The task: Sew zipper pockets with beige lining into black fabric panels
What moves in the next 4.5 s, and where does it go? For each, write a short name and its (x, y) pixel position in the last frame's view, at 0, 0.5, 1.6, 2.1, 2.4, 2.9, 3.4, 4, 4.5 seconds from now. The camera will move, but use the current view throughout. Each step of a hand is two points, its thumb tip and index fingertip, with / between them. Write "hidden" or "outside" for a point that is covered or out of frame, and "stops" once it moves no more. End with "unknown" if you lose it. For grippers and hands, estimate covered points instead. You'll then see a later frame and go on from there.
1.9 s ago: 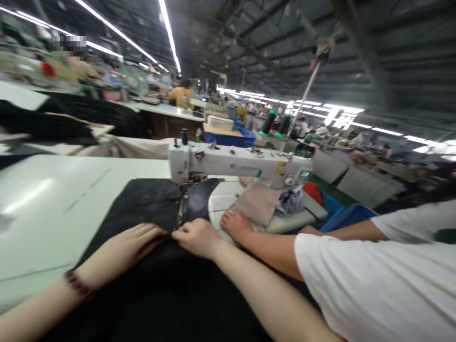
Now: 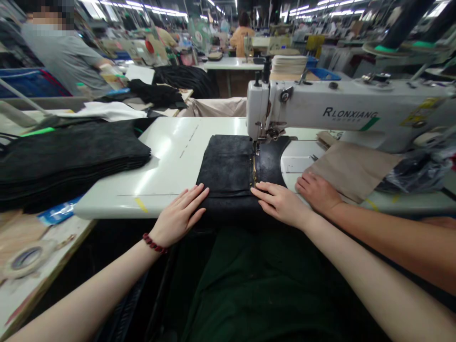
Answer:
black fabric panel with gold zipper: (235, 186) (238, 178) (244, 194) (244, 186) (242, 190) (240, 181) (239, 179) (239, 176) (237, 185)
left hand: (204, 212)/(209, 191) (236, 200)/(245, 190) (237, 197)/(254, 191) (238, 199)/(250, 187) (237, 199)/(255, 192) (236, 202)/(255, 191) (235, 203)/(252, 195) (242, 190)/(254, 187) (243, 173)/(248, 156)
right hand: (262, 202)/(252, 191) (270, 196)/(252, 190) (295, 217)/(282, 204) (276, 214)/(270, 200) (290, 192)/(282, 189) (271, 203)/(263, 194) (266, 202)/(257, 191) stops

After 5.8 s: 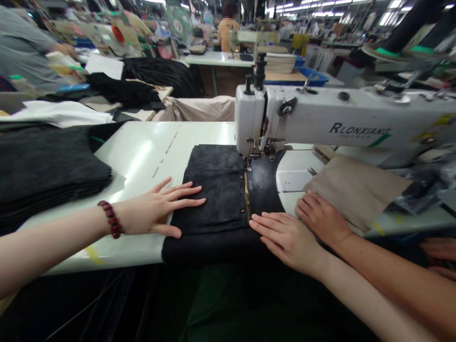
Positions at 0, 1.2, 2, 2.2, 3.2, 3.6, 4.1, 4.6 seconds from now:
black fabric panel with gold zipper: (222, 219) (226, 214) (225, 217) (226, 216) (226, 198) (226, 188) (225, 180) (225, 173)
left hand: (182, 229)/(201, 202) (247, 206)/(248, 179) (244, 205)/(251, 185) (244, 203)/(251, 183) (239, 188)/(248, 178) (232, 192)/(247, 187) (229, 185)/(245, 183) (229, 177)/(244, 176)
right hand: (265, 238)/(250, 224) (263, 239)/(249, 223) (262, 234)/(248, 221) (262, 231)/(248, 218) (256, 210)/(245, 200) (256, 200)/(244, 192) (254, 190)/(243, 184) (255, 183)/(244, 176)

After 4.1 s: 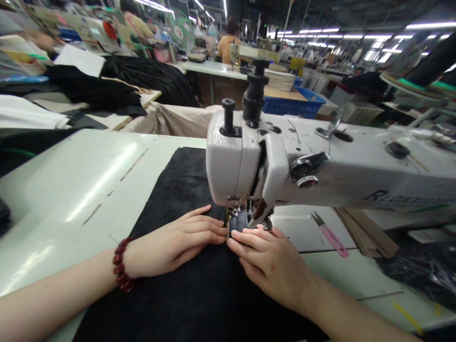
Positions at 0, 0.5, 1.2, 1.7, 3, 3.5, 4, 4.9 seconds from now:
black fabric panel with gold zipper: (199, 237) (201, 223) (203, 212) (203, 210) (193, 263) (195, 259) (194, 260) (189, 260)
left hand: (205, 244)/(229, 241) (207, 228)/(228, 229) (211, 214)/(229, 217) (212, 213)/(229, 216) (222, 255)/(238, 236) (221, 256)/(234, 231) (221, 253)/(236, 231) (224, 250)/(237, 232)
right hand: (241, 258)/(226, 246) (243, 240)/(229, 228) (250, 228)/(244, 230) (249, 229)/(249, 235) (253, 238)/(243, 226) (253, 237)/(243, 228) (252, 237)/(245, 230) (249, 238)/(236, 225)

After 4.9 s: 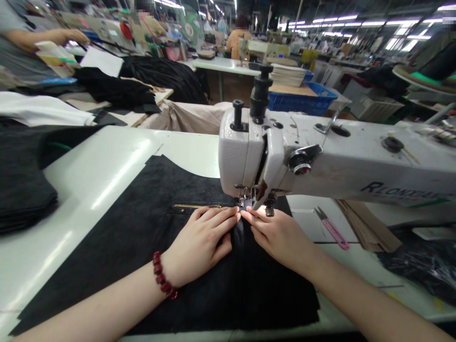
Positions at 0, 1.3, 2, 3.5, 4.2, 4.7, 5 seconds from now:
black fabric panel with gold zipper: (199, 242) (202, 236) (201, 231) (205, 230) (206, 241) (207, 242) (206, 237)
left hand: (230, 235)/(242, 220) (231, 229)/(240, 215) (231, 224)/(239, 213) (221, 240)/(242, 224) (223, 299)/(243, 272) (226, 265)/(243, 249) (226, 240)/(243, 225)
right hand: (253, 226)/(241, 215) (252, 223)/(240, 213) (253, 219)/(251, 224) (246, 254)/(242, 237) (268, 294)/(248, 280) (262, 315)/(235, 295) (263, 315)/(234, 295)

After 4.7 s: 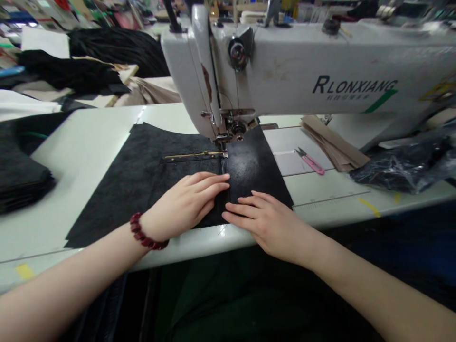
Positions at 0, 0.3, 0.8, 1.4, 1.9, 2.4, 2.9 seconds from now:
left hand: (214, 200)/(228, 188) (212, 184)/(226, 172) (210, 181)/(227, 171) (212, 181)/(226, 169) (211, 188)/(228, 179) (214, 201)/(229, 190) (228, 210)/(230, 193)
right hand: (248, 227)/(224, 218) (248, 227)/(224, 218) (247, 227)/(222, 218) (242, 226)/(221, 213) (246, 224)/(225, 213) (249, 225)/(228, 218) (254, 218)/(232, 212)

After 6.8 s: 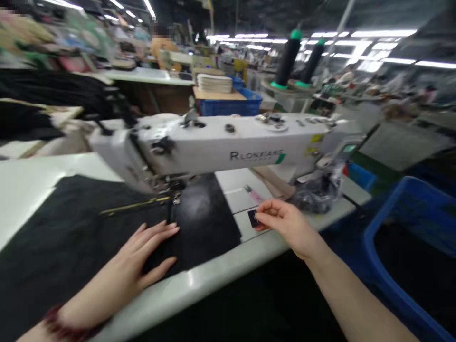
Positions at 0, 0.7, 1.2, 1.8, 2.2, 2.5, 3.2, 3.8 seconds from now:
small black label: (254, 219) (185, 248) (187, 242) (181, 245) stops
left hand: (173, 266)/(177, 237) (169, 261)/(174, 242) (169, 266)/(176, 243) (172, 267)/(175, 243) (172, 268)/(177, 247) (173, 270)/(175, 245) stops
right hand: (257, 217)/(260, 216) (188, 244)/(189, 250) (184, 241)/(185, 255) (199, 254)/(183, 252) (200, 254)/(182, 251) (199, 255)/(182, 252) (198, 253)/(183, 249) (195, 255)/(182, 250)

